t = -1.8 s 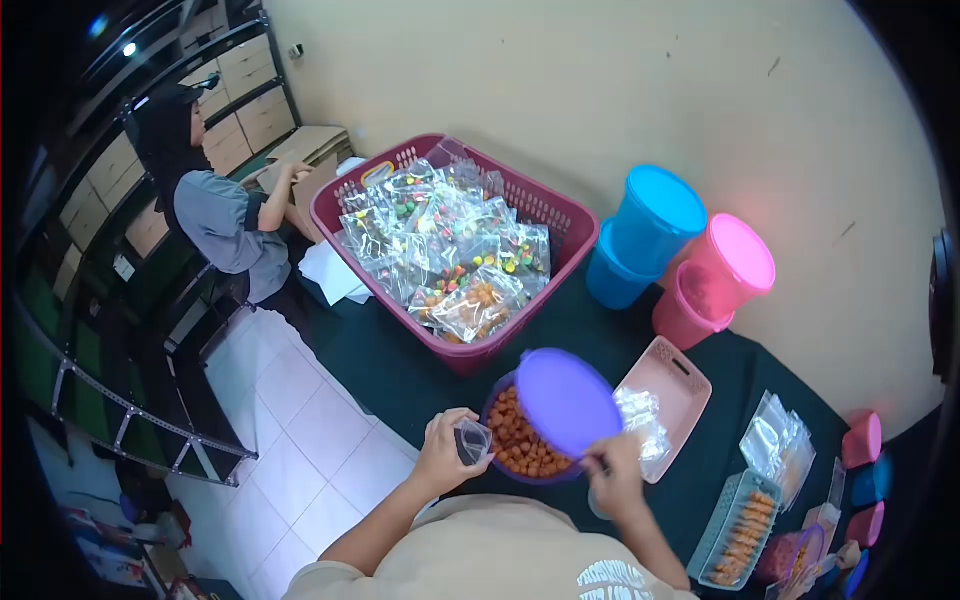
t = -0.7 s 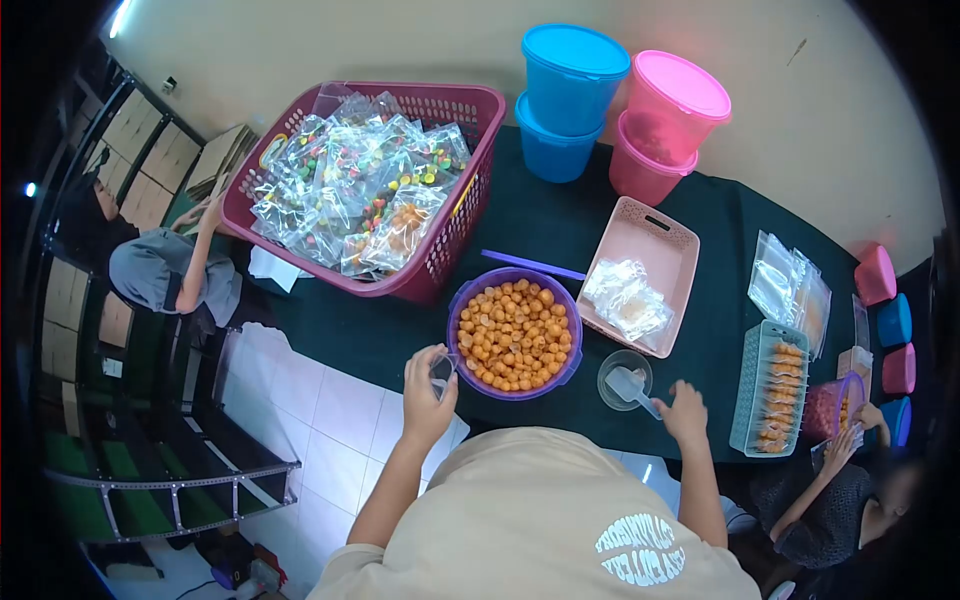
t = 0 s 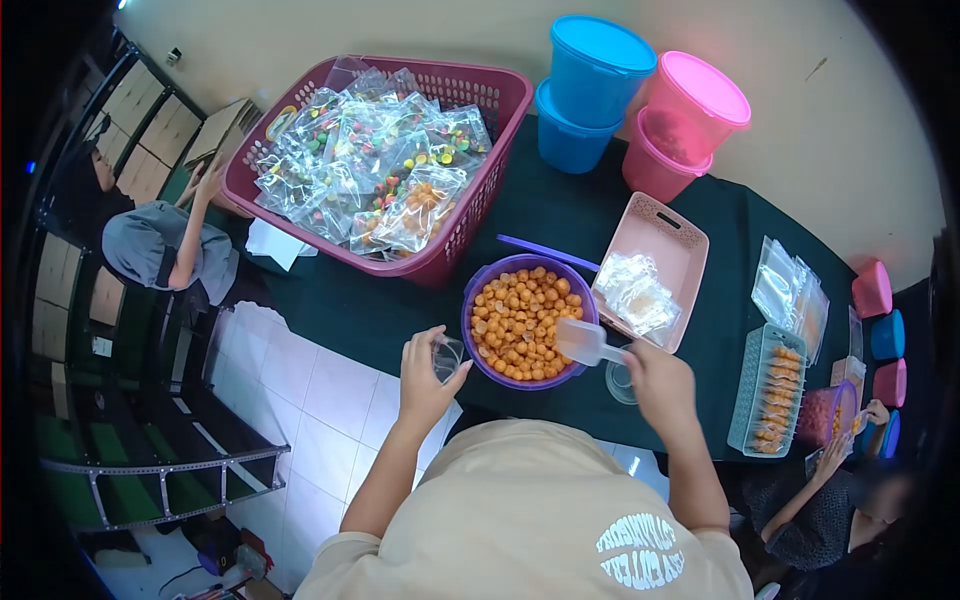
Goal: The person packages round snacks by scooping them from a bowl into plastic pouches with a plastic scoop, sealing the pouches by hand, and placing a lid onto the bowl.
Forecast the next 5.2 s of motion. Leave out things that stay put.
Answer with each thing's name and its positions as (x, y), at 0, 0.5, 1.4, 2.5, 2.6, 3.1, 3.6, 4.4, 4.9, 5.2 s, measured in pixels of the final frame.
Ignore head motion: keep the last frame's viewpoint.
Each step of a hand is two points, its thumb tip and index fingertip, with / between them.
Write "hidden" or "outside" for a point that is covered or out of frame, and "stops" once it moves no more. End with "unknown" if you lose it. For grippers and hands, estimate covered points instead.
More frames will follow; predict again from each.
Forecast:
translucent plastic scoop: (588, 343) (517, 322) (498, 332) (562, 373) (569, 377) (586, 367) (580, 352) (571, 306) (534, 325) (535, 321)
clear plastic zip pouch: (447, 360) (423, 341) (446, 331) (486, 360) (491, 360) (528, 350) (570, 365) (457, 338) stops
left hand: (462, 365)/(443, 330) (451, 360)/(444, 306) (460, 352)/(482, 288) (531, 397)/(575, 352) (544, 397)/(590, 356) (559, 387)/(589, 333) (574, 384)/(579, 327) (477, 356)/(449, 322) (459, 357)/(443, 316) (460, 359)/(451, 317)
right hand: (627, 356)/(636, 362) (541, 335)/(543, 332) (534, 342)/(544, 355) (577, 370)/(585, 380) (581, 375)/(587, 381) (611, 363)/(622, 372) (598, 350)/(601, 344) (584, 298)/(597, 297) (555, 319)/(566, 322) (564, 311)/(578, 320)

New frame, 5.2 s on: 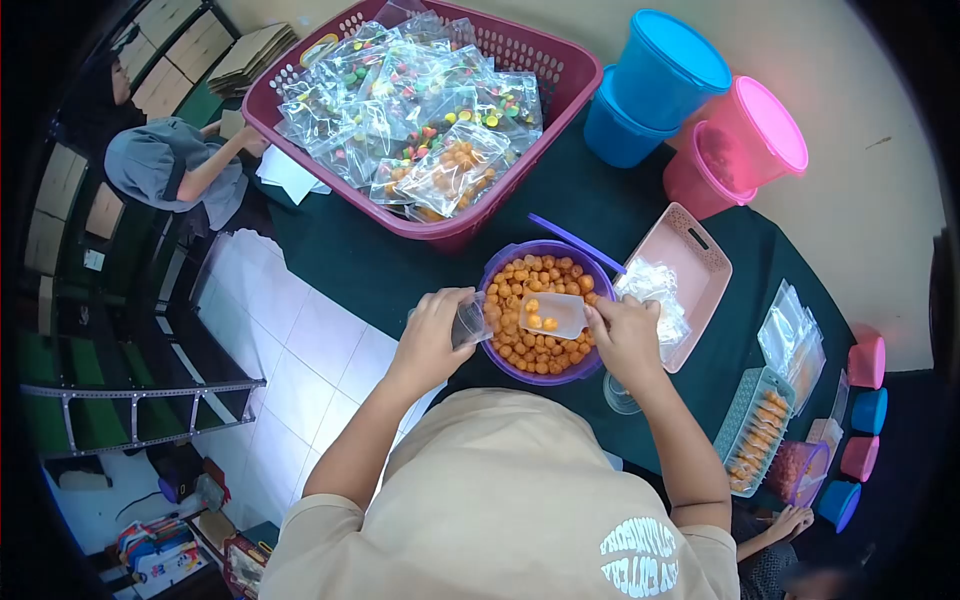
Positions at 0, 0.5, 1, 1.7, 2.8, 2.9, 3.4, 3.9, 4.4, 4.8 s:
translucent plastic scoop: (557, 315) (553, 327) (547, 342) (561, 331) (571, 323) (571, 316) (537, 328) (527, 325) (557, 339) (566, 382)
clear plastic zip pouch: (468, 321) (519, 343) (455, 330) (489, 334) (473, 353) (468, 349) (467, 347) (468, 340) (512, 345) (516, 398)
left hand: (469, 339)/(470, 293) (538, 366)/(534, 300) (476, 332)/(452, 300) (487, 352)/(491, 297) (498, 350)/(504, 306) (495, 347)/(496, 307) (491, 342)/(486, 303) (492, 336)/(475, 299) (528, 366)/(522, 309) (529, 395)/(562, 344)
right hand: (588, 312)/(600, 325) (596, 334)/(608, 326) (564, 338)/(579, 338) (592, 327)/(603, 334) (590, 331)/(601, 324) (592, 330)/(597, 327) (560, 333)/(561, 334) (554, 325)/(554, 329) (590, 337)/(591, 335) (604, 380)/(606, 375)

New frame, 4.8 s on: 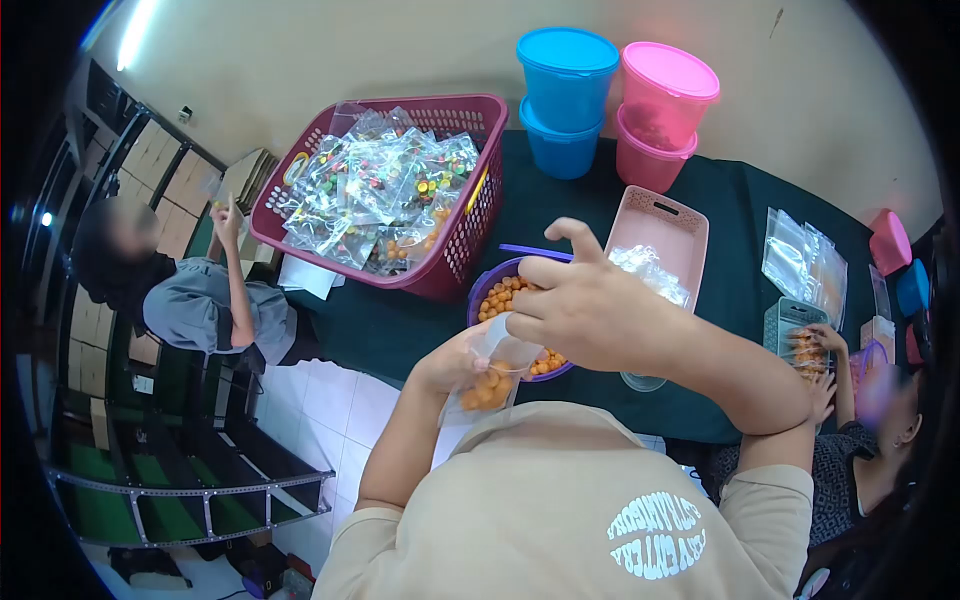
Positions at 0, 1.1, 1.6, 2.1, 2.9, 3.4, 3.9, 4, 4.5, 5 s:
round purple lid: (540, 253) (540, 253) (552, 244) (522, 321) (528, 314) stops
translucent plastic scoop: (507, 345) (652, 365) stops
clear plastic zip pouch: (489, 378) (474, 364) (437, 383) (399, 355) (426, 384) (411, 374) (399, 383) (398, 383) (398, 388) (415, 370)
left hand: (484, 365)/(525, 330) (437, 327)/(452, 295) (409, 350)/(421, 315) (401, 333)/(410, 297) (412, 403)/(431, 353) (404, 384)/(408, 362) (393, 382)/(395, 376) (393, 384)/(395, 378) (399, 390)/(398, 381) (416, 397)/(415, 360)
right hand: (536, 334)/(535, 328) (643, 327)/(651, 301) (577, 280)/(579, 275) (519, 387)/(516, 377) (423, 402)/(442, 377) (403, 386)/(424, 365) (401, 387)/(406, 382) (400, 388)/(405, 385) (402, 389)/(406, 388) (416, 389)/(417, 361)

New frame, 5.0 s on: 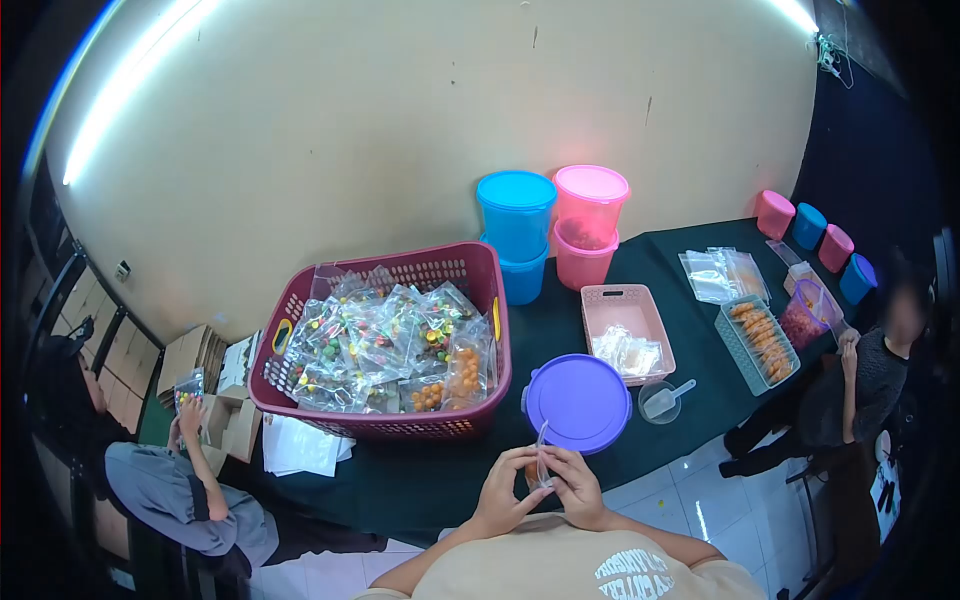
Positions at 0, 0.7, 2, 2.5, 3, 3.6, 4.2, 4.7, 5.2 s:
clear plastic zip pouch: (540, 466) (589, 414) (610, 411) (575, 422) (478, 390) (442, 377) (436, 377) (443, 367) (460, 364)
left hand: (549, 489)/(536, 458) (588, 395)/(580, 396) (613, 393)/(604, 398) (559, 398)/(554, 407) (464, 373)/(460, 357) (420, 359)/(427, 359) (422, 369)/(419, 355) (429, 375)/(429, 357) (384, 348)/(371, 333)
right hand: (548, 482)/(541, 456) (618, 386)/(616, 385) (625, 370)/(624, 371) (594, 374)/(586, 372) (469, 409)/(463, 388) (426, 376)/(433, 376) (422, 396)/(441, 381) (428, 380)/(450, 358) (418, 382)/(464, 326)

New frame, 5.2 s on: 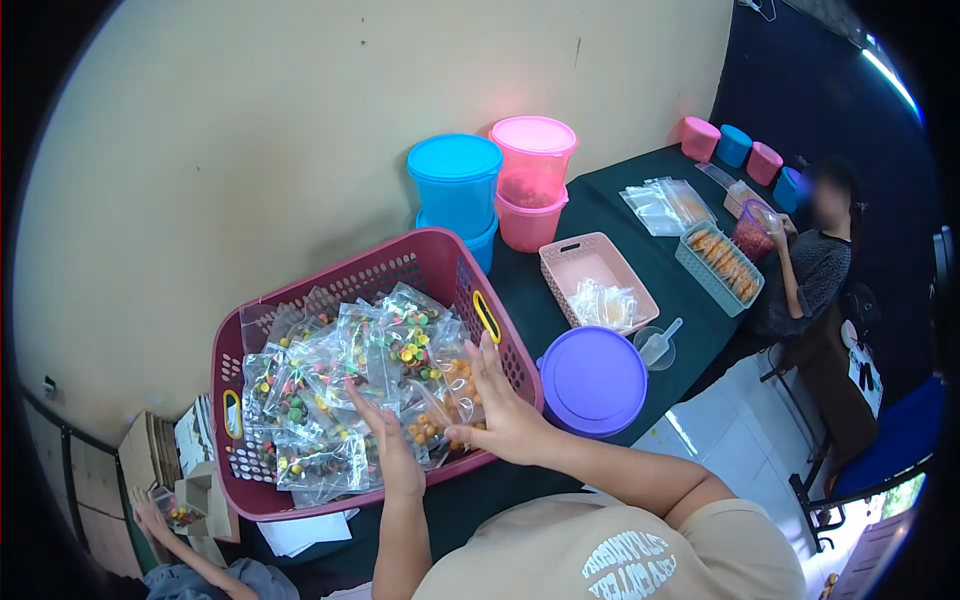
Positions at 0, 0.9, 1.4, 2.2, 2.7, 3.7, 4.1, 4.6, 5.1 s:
clear plastic zip pouch: hidden hidden (605, 309) (664, 304) (695, 322) (625, 400) (564, 454) (572, 455) (550, 459)
left hand: (382, 407)/(348, 386) (582, 404)/(575, 400) (635, 406)/(632, 398) (704, 329)/(633, 315) (690, 347)/(677, 297) (647, 424)/(622, 357) (585, 462)/(565, 418) (587, 473)/(571, 421) (570, 457)/(557, 433)
right hand: (446, 437)/(472, 345) (680, 306)/(683, 312) (613, 314)/(615, 290) (691, 316)/(688, 306) (701, 317)/(694, 329) (617, 404)/(635, 395) (561, 448)/(577, 456) (566, 459)/(580, 455) (605, 438)/(606, 426)

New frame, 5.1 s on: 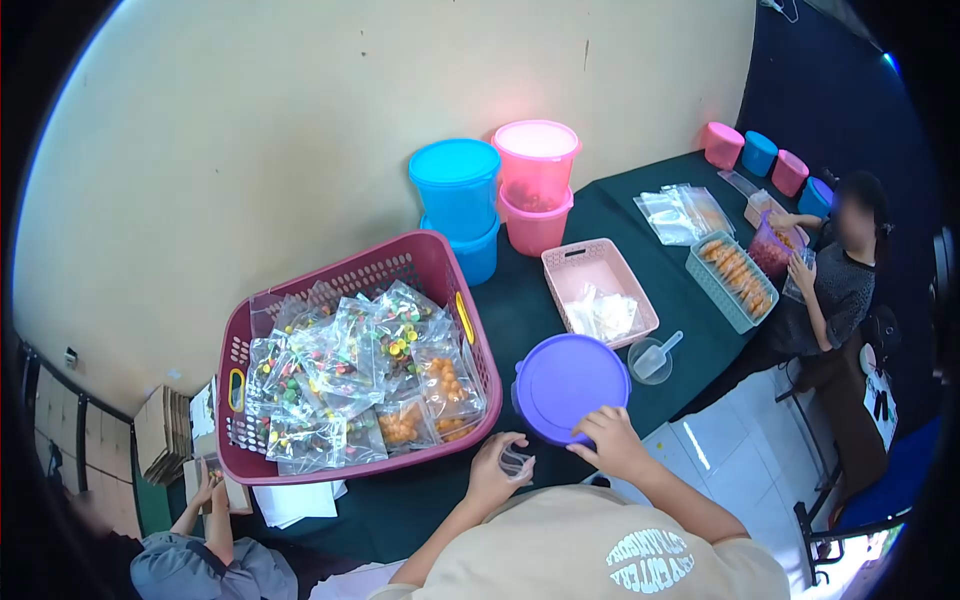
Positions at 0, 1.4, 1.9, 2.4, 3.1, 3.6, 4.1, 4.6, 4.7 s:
round purple lid: (571, 388) (449, 157) stops
translucent plastic scoop: (654, 358) (654, 358) (654, 358) (654, 369) (603, 407) (616, 399) (634, 395) (637, 398) (643, 393)
clear plastic zip pouch: (513, 462) (573, 484) (556, 441) (558, 413) (573, 431) (585, 422) (614, 417) (627, 409) (625, 407)
left hand: (535, 463)/(522, 438) (582, 469)/(550, 473) (567, 430)/(542, 420) (570, 410)/(550, 387) (586, 442)/(562, 408) (599, 433)/(570, 403) (627, 419)/(604, 385) (643, 404)/(628, 379) (648, 400)/(636, 372)
right hand: (572, 449)/(576, 436) (458, 179)/(458, 162) (651, 344)/(652, 318) (671, 366)/(678, 367) (641, 382)/(645, 380) (646, 374)/(653, 368) (654, 364)/(661, 356) (646, 369)/(654, 365) (649, 377)/(651, 372)

